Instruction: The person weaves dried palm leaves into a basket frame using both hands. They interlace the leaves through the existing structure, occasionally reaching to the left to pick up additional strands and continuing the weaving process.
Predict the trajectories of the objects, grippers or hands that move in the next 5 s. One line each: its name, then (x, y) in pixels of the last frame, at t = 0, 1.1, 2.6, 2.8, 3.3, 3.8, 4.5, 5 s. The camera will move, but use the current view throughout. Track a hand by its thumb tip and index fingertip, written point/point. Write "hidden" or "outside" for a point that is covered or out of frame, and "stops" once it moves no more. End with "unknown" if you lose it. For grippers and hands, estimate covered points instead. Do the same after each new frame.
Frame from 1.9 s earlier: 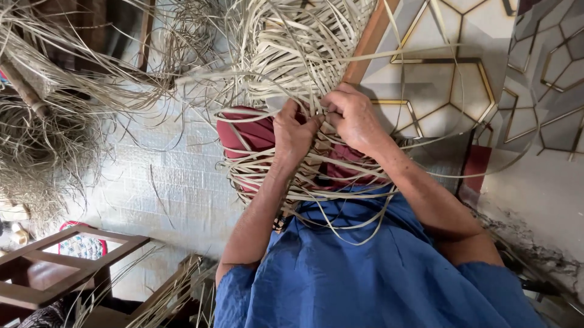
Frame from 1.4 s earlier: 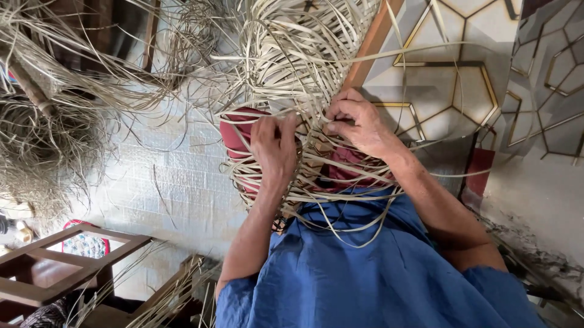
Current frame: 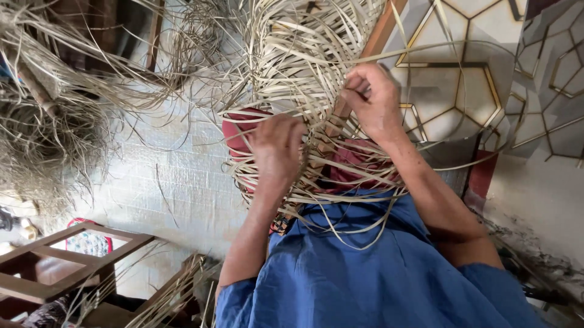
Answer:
left hand: (302, 125)/(301, 122) (302, 128)/(302, 135) (316, 126)/(314, 131) (318, 127)/(317, 131) (319, 128)/(318, 130) (321, 128)/(319, 129) (315, 126)/(312, 135) (315, 125)/(307, 137)
right hand: (340, 90)/(347, 79) (337, 95)/(335, 86) (336, 140)/(329, 142) (323, 137)/(327, 144) (326, 147)/(332, 153) (318, 136)/(321, 145) (328, 110)/(324, 112) (322, 100)/(319, 92)

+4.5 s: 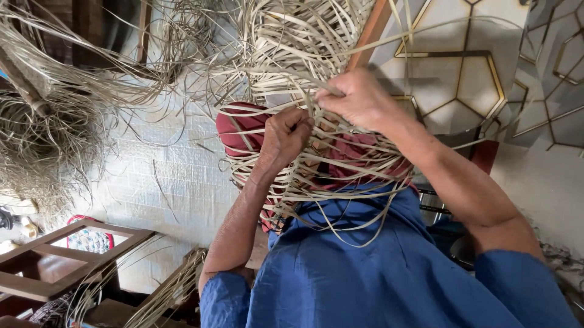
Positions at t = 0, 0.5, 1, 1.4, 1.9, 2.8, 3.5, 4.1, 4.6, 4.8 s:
left hand: (310, 125)/(308, 133) (311, 123)/(303, 136) (320, 115)/(314, 126) (315, 121)/(307, 133) (318, 120)/(302, 132) (318, 117)/(305, 129) (331, 109)/(318, 123) (322, 117)/(309, 126) (324, 112)/(326, 109) (325, 109)/(323, 111)
right hand: (324, 108)/(320, 110) (317, 97)/(315, 89) (326, 135)/(327, 134) (332, 137)/(337, 132) (333, 90)/(322, 89) (326, 107)/(333, 104) (347, 111)/(357, 117) (339, 87)/(354, 88) (333, 96)/(342, 102) (336, 97)/(346, 104)

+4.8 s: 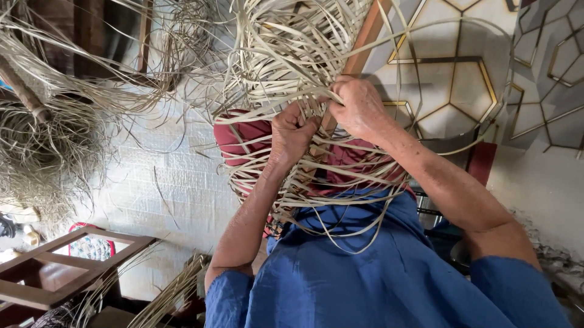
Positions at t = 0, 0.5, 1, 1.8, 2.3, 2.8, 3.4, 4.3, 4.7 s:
left hand: (320, 116)/(318, 118) (316, 119)/(312, 121) (317, 122)/(302, 128) (329, 111)/(322, 120) (320, 113)/(306, 126) (323, 117)/(309, 123) (287, 64)/(291, 71) (316, 129)/(307, 126) (316, 131)/(307, 115)
right hand: (331, 104)/(341, 111) (320, 109)/(327, 102) (319, 90)/(323, 90) (333, 131)/(336, 127) (475, 101)/(476, 70) (476, 183)/(476, 175) (334, 150)/(341, 157) (325, 91)/(319, 92) (332, 110)/(329, 111)

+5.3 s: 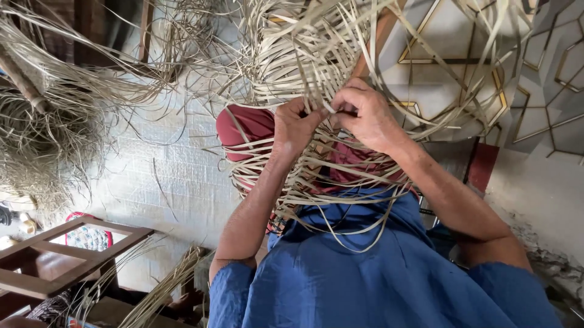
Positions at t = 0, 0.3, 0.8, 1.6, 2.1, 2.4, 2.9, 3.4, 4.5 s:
left hand: (329, 109)/(323, 111) (315, 106)/(297, 122) (349, 121)/(332, 109) (15, 204)/outside (322, 120)/(308, 124) (315, 126)/(306, 134) (309, 123)/(308, 128) (309, 123)/(310, 129) (320, 121)/(317, 127)
right hand: (335, 118)/(334, 107) (329, 120)/(330, 112) (332, 120)/(331, 112) (331, 116)/(324, 112) (339, 100)/(333, 88) (339, 102)/(337, 88) (317, 109)/(309, 106) (332, 142)/(339, 147) (331, 135)/(331, 130)

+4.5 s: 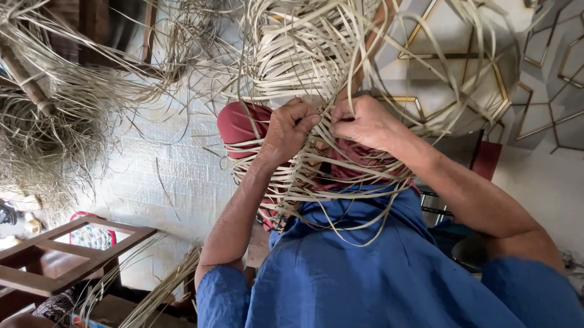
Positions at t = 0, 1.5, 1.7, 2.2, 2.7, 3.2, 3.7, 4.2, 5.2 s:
left hand: (320, 117)/(316, 123) (314, 114)/(311, 125) (320, 112)/(315, 121) (324, 108)/(322, 108) (324, 112)/(313, 122) (319, 108)/(319, 113) (318, 112)/(309, 122) (329, 103)/(324, 111) (323, 104)/(319, 112)
right hand: (330, 130)/(331, 126) (337, 135)/(343, 134) (336, 141)/(341, 140) (337, 127)/(344, 130) (338, 102)/(335, 101) (338, 98)/(345, 103) (323, 85)/(323, 87) (341, 120)/(338, 112) (359, 104)/(361, 102)

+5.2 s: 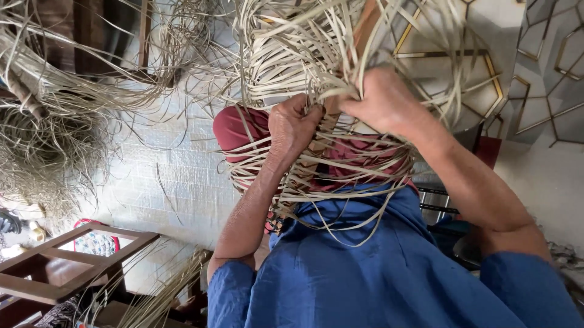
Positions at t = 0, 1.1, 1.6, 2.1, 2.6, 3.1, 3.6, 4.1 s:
left hand: (316, 106)/(312, 114) (317, 107)/(318, 92) (324, 104)/(308, 120) (326, 104)/(312, 112) (323, 98)/(315, 111) (328, 101)/(316, 109) (325, 97)/(322, 111) (335, 110)/(329, 111)
right hand: (351, 105)/(353, 103) (317, 91)/(322, 85) (345, 125)/(345, 123) (336, 116)/(339, 101) (489, 86)/(487, 21) (395, 187)/(372, 170) (531, 126)/(551, 127) (352, 147)/(358, 110)

